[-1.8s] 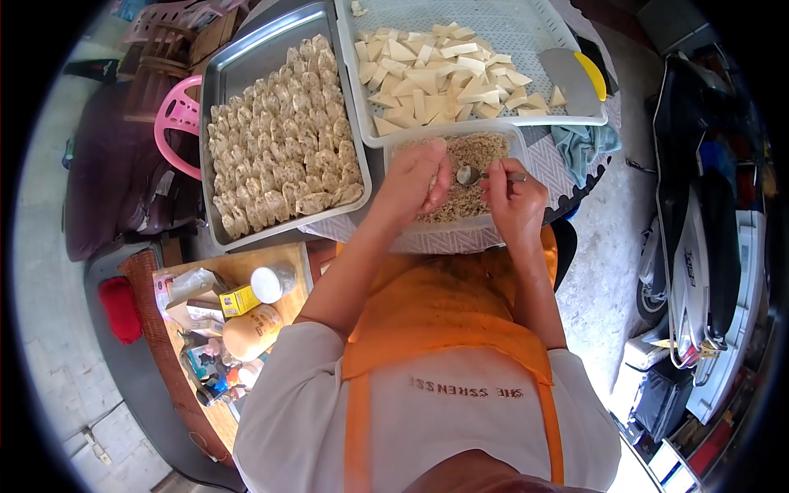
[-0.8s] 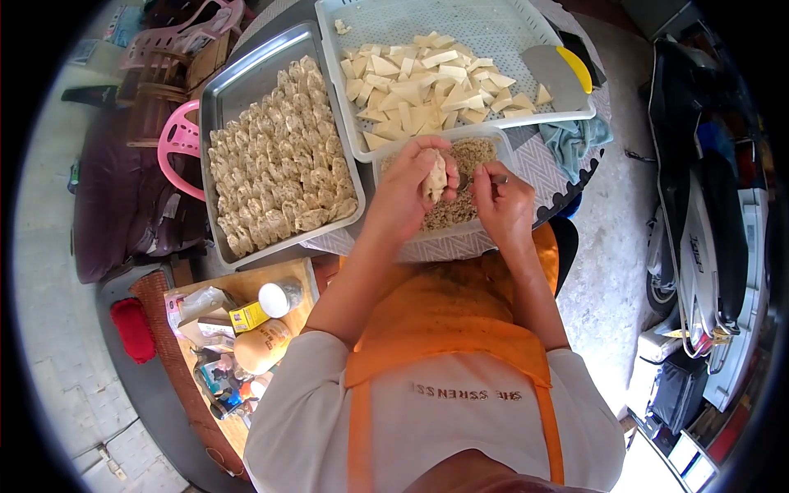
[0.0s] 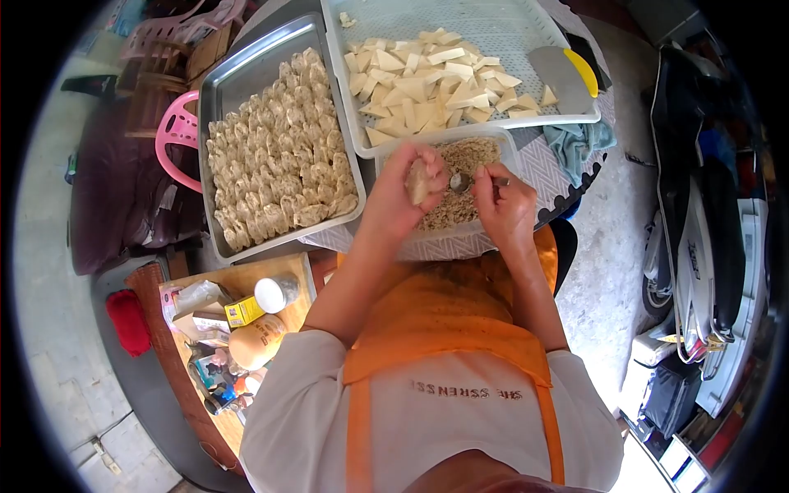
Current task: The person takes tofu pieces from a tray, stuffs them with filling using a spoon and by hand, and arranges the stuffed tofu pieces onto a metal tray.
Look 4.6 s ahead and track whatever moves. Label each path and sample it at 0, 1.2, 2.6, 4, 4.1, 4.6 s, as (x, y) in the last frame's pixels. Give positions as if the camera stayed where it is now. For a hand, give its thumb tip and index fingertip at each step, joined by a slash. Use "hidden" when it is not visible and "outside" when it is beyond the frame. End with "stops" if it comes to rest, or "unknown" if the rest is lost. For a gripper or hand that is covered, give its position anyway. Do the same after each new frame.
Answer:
metal spoon: (476, 181) (493, 193) (466, 175) (483, 174) (482, 174) (486, 179)
triangular tofu piece: (418, 181) (439, 176) (420, 185) stops
left hand: (413, 141)/(431, 155) (445, 177)/(451, 154) (402, 142)/(449, 168) (415, 149)/(424, 176) (417, 148)/(428, 179) (413, 149)/(415, 188)
right hand: (479, 172)/(483, 179) (510, 181)/(494, 189) (502, 164)/(485, 165) (495, 169)/(490, 172) (495, 168)/(489, 172) (502, 174)/(492, 176)

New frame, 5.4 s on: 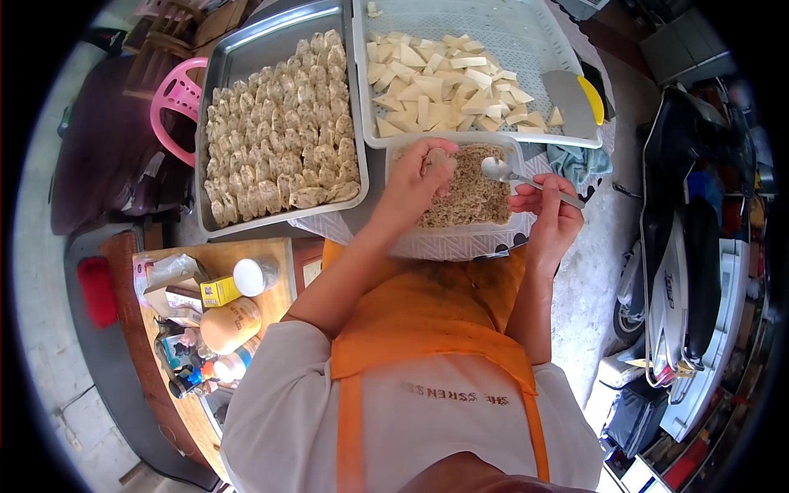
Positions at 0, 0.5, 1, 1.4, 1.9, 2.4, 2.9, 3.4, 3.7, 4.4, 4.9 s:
metal spoon: (523, 180) (488, 177) (482, 180) (480, 177) (483, 179) (484, 182) (486, 182) (490, 194) (474, 198) (473, 180) (499, 171)
triangular tofu piece: (434, 161) (358, 100) (312, 69) (288, 55) hidden hidden hidden hidden hidden hidden hidden
triangular tofu piece: hidden hidden hidden hidden hidden hidden (422, 126) (447, 161) (445, 162) (437, 155) (443, 160)
left hand: (447, 161)/(453, 153) (438, 150)/(442, 182) (307, 18)/(315, 24) (290, 39)/(288, 39) (314, 21)/(309, 22) (404, 64)/(410, 45) (430, 135)/(437, 116) (446, 163)/(460, 136) (442, 165)/(461, 139) (440, 162)/(450, 132) (439, 164)/(456, 140)
right hand: (550, 179)/(535, 179) (508, 172)/(499, 176) (495, 177)/(489, 176) (496, 176)/(491, 181) (494, 179)/(493, 183) (497, 179)/(495, 182) (495, 179)/(495, 181) (501, 204)/(498, 202) (480, 210)/(480, 202) (464, 171)/(462, 181) (523, 160)/(507, 164)

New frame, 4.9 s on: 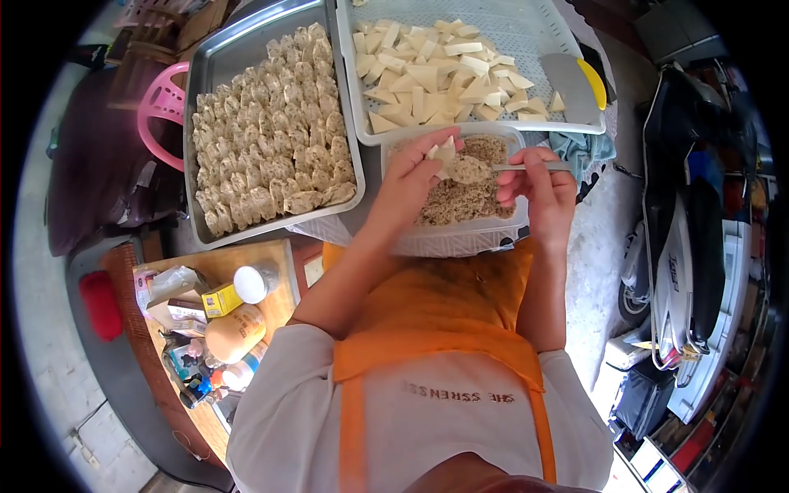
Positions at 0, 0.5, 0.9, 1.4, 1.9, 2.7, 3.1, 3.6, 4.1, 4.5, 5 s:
metal spoon: (503, 168) (466, 169) (521, 181) (484, 180) (479, 169) (516, 169) (485, 171) (489, 170) (503, 170) (527, 176) (520, 175)
triangular tofu piece: (443, 157) (449, 159) (445, 168) (440, 156) (436, 151) (434, 171) (433, 182) (441, 188) (436, 183) (432, 179) (442, 170)
left hand: (438, 161)/(455, 134) (447, 161)/(457, 154) (444, 147)/(460, 150) (426, 137)/(454, 152) (412, 133)/(450, 151) (422, 136)/(436, 173) (437, 153)/(450, 181) (454, 164)/(462, 183) (443, 151)/(439, 189) (429, 140)/(446, 169) (435, 137)/(461, 150)
right hand: (529, 155)/(511, 159) (473, 146)/(476, 157) (555, 161)/(536, 171) (506, 175)/(493, 173) (501, 164)/(487, 163) (542, 167)/(527, 164) (498, 165)/(490, 175) (501, 164)/(492, 172) (517, 166)/(503, 169) (556, 181)/(541, 176) (549, 178)/(532, 174)

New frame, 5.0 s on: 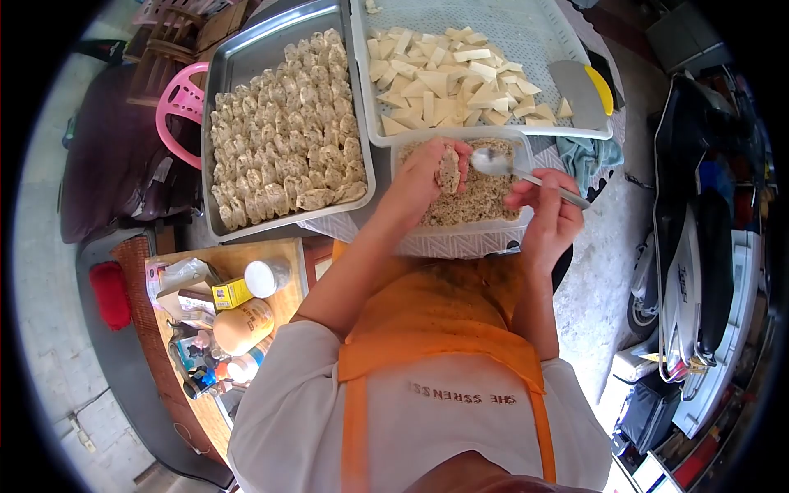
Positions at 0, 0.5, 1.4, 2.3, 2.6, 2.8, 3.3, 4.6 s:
metal spoon: (523, 175) (482, 182) (507, 176) (492, 195) (509, 190) (525, 184) (489, 177) (499, 175)
triangular tofu piece: (449, 170) (446, 162) (445, 178) (451, 164) (445, 144) (437, 160) (438, 179) (442, 166)
left hand: (441, 138)/(467, 151) (423, 133)/(464, 153) (448, 142)/(455, 174) (454, 153)/(465, 150) (445, 146)/(445, 126) (424, 131)/(449, 124) (425, 136)/(465, 166) (438, 135)/(461, 142)
right hand: (551, 177)/(535, 173) (500, 178)/(488, 179) (522, 172)/(508, 178) (497, 190)/(489, 187) (523, 194)/(514, 189) (547, 186)/(533, 181) (516, 172)/(499, 172) (508, 172)/(504, 173)

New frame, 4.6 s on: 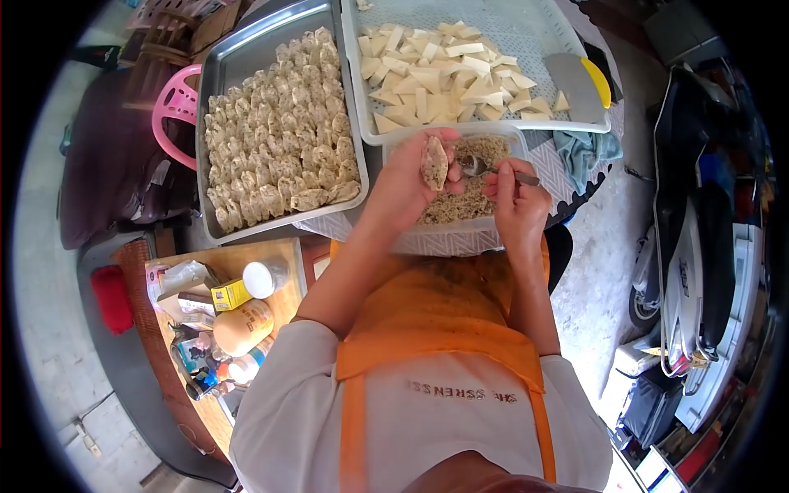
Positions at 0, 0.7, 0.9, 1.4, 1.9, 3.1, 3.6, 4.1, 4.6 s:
metal spoon: (493, 171) (492, 185) (515, 177) (509, 174) (489, 173) (513, 169) (512, 168) (500, 170) (491, 172)
triangular tofu piece: (434, 164) (447, 158) (464, 155) (441, 172) (434, 174) (451, 156) (436, 167) (438, 169) hidden
left hand: (429, 132)/(453, 139) (440, 135)/(450, 141) (467, 159)/(468, 138) (449, 151)/(460, 164) (434, 133)/(450, 163) (461, 161)/(467, 141) (434, 138)/(453, 160) (436, 132)/(457, 154) (315, 45)/(326, 65)
right hand: (503, 168)/(498, 170) (507, 178)/(496, 179) (544, 171)/(527, 171) (528, 169)/(515, 170) (500, 167)/(492, 169) (540, 160)/(524, 161) (530, 163)/(518, 163) (511, 163)/(498, 172) (498, 169)/(498, 170)

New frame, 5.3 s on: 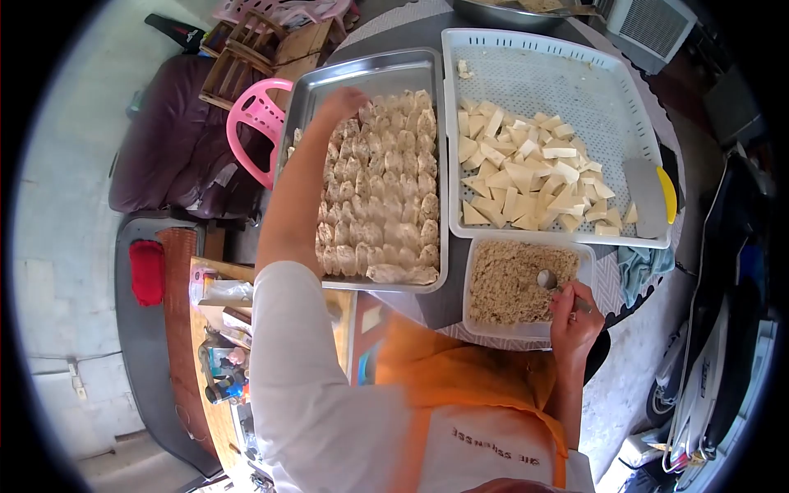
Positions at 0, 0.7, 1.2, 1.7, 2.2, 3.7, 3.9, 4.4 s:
metal spoon: (560, 290) (561, 291) (561, 291) (590, 323) (542, 323) hidden (588, 308) (571, 297)
triangular tofu piece: hidden hidden (505, 106) (528, 275) (532, 285) (525, 268) (515, 274) (509, 268)
left hand: (364, 99)/(364, 102) (466, 120)/(481, 105) (494, 115)/(501, 104) (530, 276)/(547, 254) (528, 284)/(551, 277) (526, 273)/(537, 270) (522, 269)/(532, 266) (521, 262)/(525, 259)
right hand: (567, 290)/(565, 293) (567, 292)/(565, 295) (567, 291)/(565, 294) (600, 333)/(593, 323) (542, 322)/(541, 318) (540, 283)/(541, 282) (603, 299)/(591, 297) (593, 285)/(573, 290)

